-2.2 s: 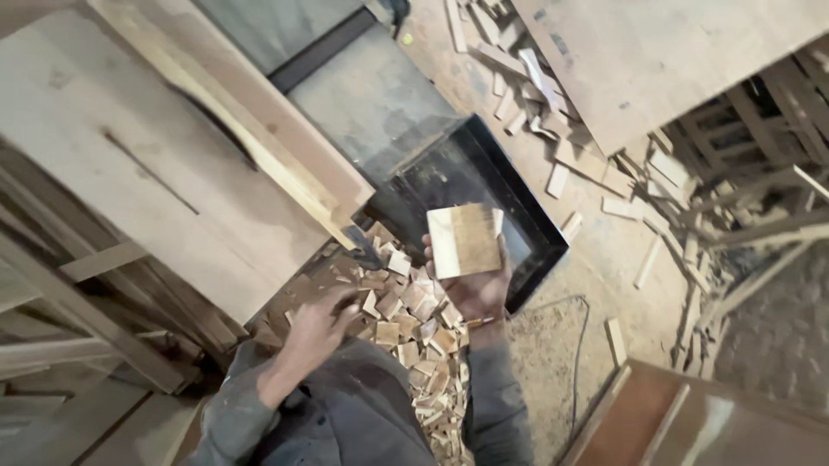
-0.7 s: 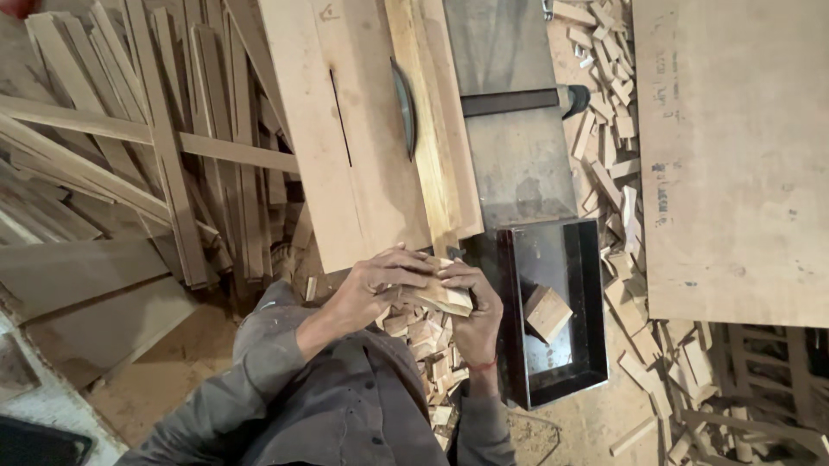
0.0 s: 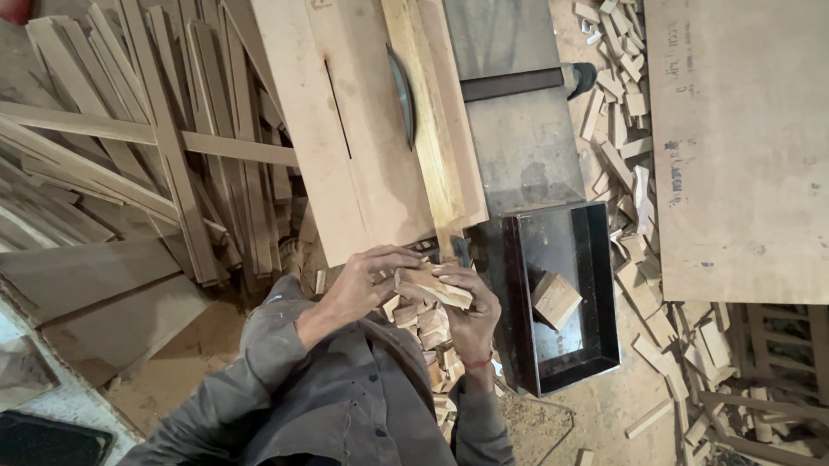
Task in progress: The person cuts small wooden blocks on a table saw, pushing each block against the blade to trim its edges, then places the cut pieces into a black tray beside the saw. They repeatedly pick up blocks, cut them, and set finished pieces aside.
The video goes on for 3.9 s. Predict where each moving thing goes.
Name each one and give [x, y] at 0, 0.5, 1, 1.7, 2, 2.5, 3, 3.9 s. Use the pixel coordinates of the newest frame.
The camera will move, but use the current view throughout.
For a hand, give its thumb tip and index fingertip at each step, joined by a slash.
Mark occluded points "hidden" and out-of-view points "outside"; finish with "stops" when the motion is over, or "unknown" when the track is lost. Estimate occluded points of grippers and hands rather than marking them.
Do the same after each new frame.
two-tone wooden block: [434, 286] [430, 285] [433, 283] [449, 282] [451, 288] [457, 299] [451, 293] [449, 286]
left hand: [399, 279]/[419, 263] [398, 284]/[411, 244] [395, 278]/[407, 258] [408, 296]/[414, 272] [411, 303]/[421, 278] [418, 316]/[424, 295] [414, 307]/[423, 287] [408, 299]/[419, 275]
right hand: [436, 293]/[443, 280] [423, 295]/[449, 288] [435, 290]/[448, 279] [442, 288]/[456, 270] [470, 292]/[464, 273] [479, 311]/[473, 284] [472, 308]/[466, 280] [460, 294]/[457, 272]

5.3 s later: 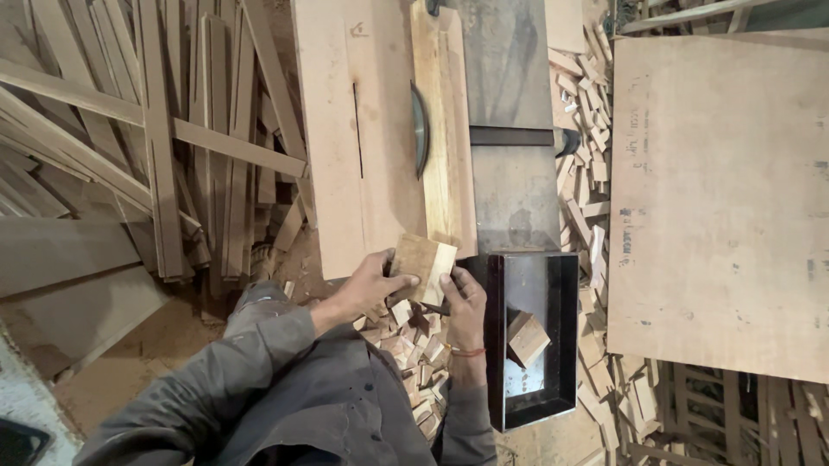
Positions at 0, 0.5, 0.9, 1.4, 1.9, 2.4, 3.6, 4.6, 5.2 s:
two-tone wooden block: [424, 269] [438, 269] [444, 225] [440, 203] [439, 192] [438, 173] [440, 139] [415, 263] [417, 250]
left hand: [414, 277]/[413, 266] [409, 276]/[421, 254] [413, 258]/[425, 220] [434, 237]/[430, 197] [439, 227]/[434, 189] [440, 206]/[435, 168] [456, 214]/[450, 177] [403, 261]/[401, 243] [402, 248]/[401, 246]
right hand: [441, 277]/[437, 269] [473, 266]/[450, 266] [454, 225]/[464, 216] [448, 208]/[459, 207] [447, 199]/[458, 198] [447, 178]/[457, 176] [451, 140]/[459, 138] [435, 269]/[433, 254] [428, 277]/[430, 266]

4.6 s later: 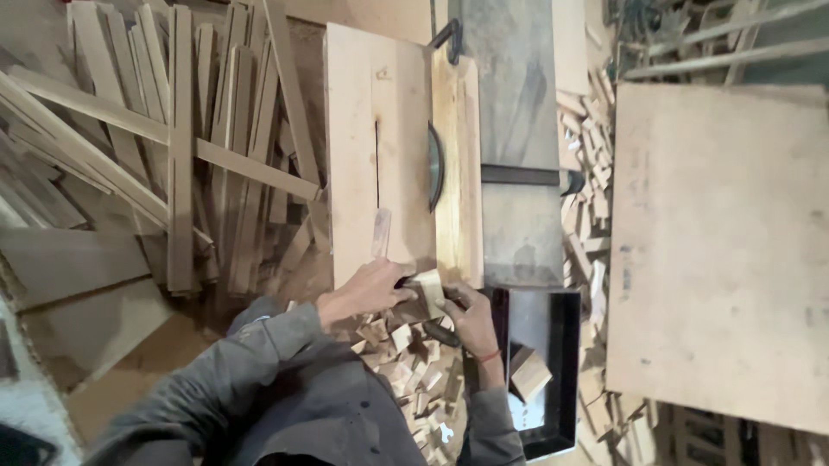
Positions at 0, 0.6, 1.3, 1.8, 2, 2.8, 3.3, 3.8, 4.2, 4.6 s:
two-tone wooden block: [422, 295] [424, 282] [442, 255] [449, 238] [448, 238] [446, 204] [449, 191] [450, 176] [453, 150] [457, 254]
left hand: [411, 293]/[410, 275] [411, 279]/[409, 277] [417, 261]/[421, 239] [446, 267]/[444, 233] [451, 279]/[446, 236] [455, 241]/[450, 199] [458, 243]/[458, 196] [468, 255]/[461, 221] [404, 275]/[409, 249] [404, 275]/[407, 237]
right hand: [441, 302]/[440, 287] [433, 309]/[435, 298] [454, 255]/[463, 249] [457, 245]/[468, 247] [457, 245]/[468, 247] [455, 207]/[465, 207] [458, 192]/[470, 194] [460, 175]/[472, 178] [451, 147]/[466, 149] [479, 264]/[483, 259]

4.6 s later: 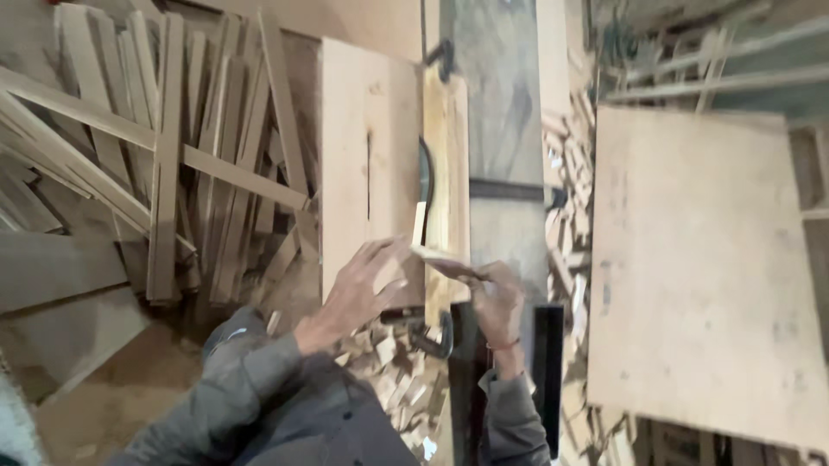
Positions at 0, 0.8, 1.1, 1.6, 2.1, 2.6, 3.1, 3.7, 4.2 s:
two-tone wooden block: [447, 264] [404, 238] [412, 304] [432, 274] [436, 260] [438, 234] [439, 217] [438, 210] [441, 199]
left hand: [397, 284]/[401, 247] [393, 248]/[404, 234] [395, 305]/[400, 297] [405, 295]/[416, 269] [435, 301]/[435, 263] [444, 281]/[437, 240] [448, 259]/[441, 215] [452, 254]/[451, 220] [462, 239]/[454, 207]
right hand: [468, 275]/[473, 269] [440, 329]/[442, 316] [446, 334]/[451, 321] [439, 280]/[448, 270] [443, 267]/[453, 269] [443, 239]/[454, 240] [446, 220]/[456, 221] [446, 213]/[456, 214] [445, 202]/[457, 202]

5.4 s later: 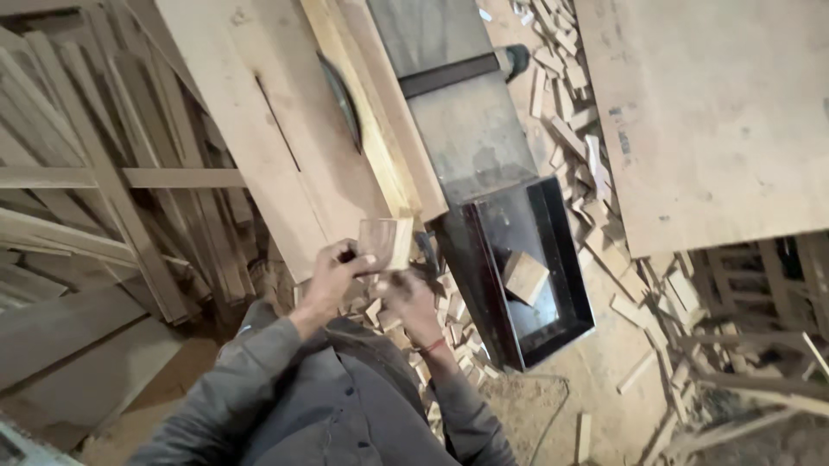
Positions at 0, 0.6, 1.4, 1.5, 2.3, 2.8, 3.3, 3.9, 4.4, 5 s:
two-tone wooden block: [385, 243] [403, 192] [393, 172] [391, 162] [376, 126] [372, 120] [370, 110] [409, 194] [355, 185] hidden
left hand: [370, 262]/[367, 260] [402, 225]/[394, 186] [418, 215]/[399, 176] [416, 206]/[396, 167] [403, 171]/[376, 123] [407, 169]/[378, 126] [401, 160]/[370, 114] [387, 208]/[377, 167] [324, 203]/[325, 180] [381, 319]/[388, 302]
right hand: [384, 288]/[389, 278] [414, 189]/[417, 184] [407, 170]/[417, 169] [405, 162]/[415, 159] [388, 124]/[398, 120] [384, 117]/[396, 114] [373, 107]/[385, 105] [432, 198]/[434, 192] [426, 285]/[425, 269] [500, 266]/[541, 269]

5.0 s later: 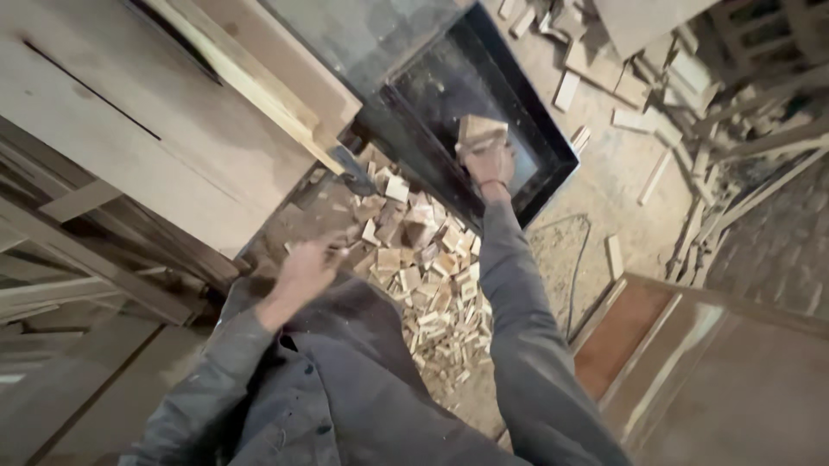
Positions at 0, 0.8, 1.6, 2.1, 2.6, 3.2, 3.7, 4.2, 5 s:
light brown wooden block: [483, 135] [343, 222] [286, 226] [285, 202] [249, 96] [245, 88] [206, 66] [189, 52] [158, 27]
left hand: [344, 254]/[345, 233] [327, 221]/[325, 204] [294, 252]/[283, 218] [282, 214]/[276, 194] [290, 124]/[258, 85] [298, 126]/[262, 86] [255, 95]/[216, 51] [278, 100]/[241, 56] [251, 74]/[202, 27]
right hand: [455, 140]/[503, 123] [389, 200]/[368, 194] [348, 193]/[342, 195] [335, 184]/[328, 172] [278, 93]/[285, 74] [281, 83]/[294, 71] [251, 53]/[262, 41] [225, 37]/[236, 20] [192, 9]/outside

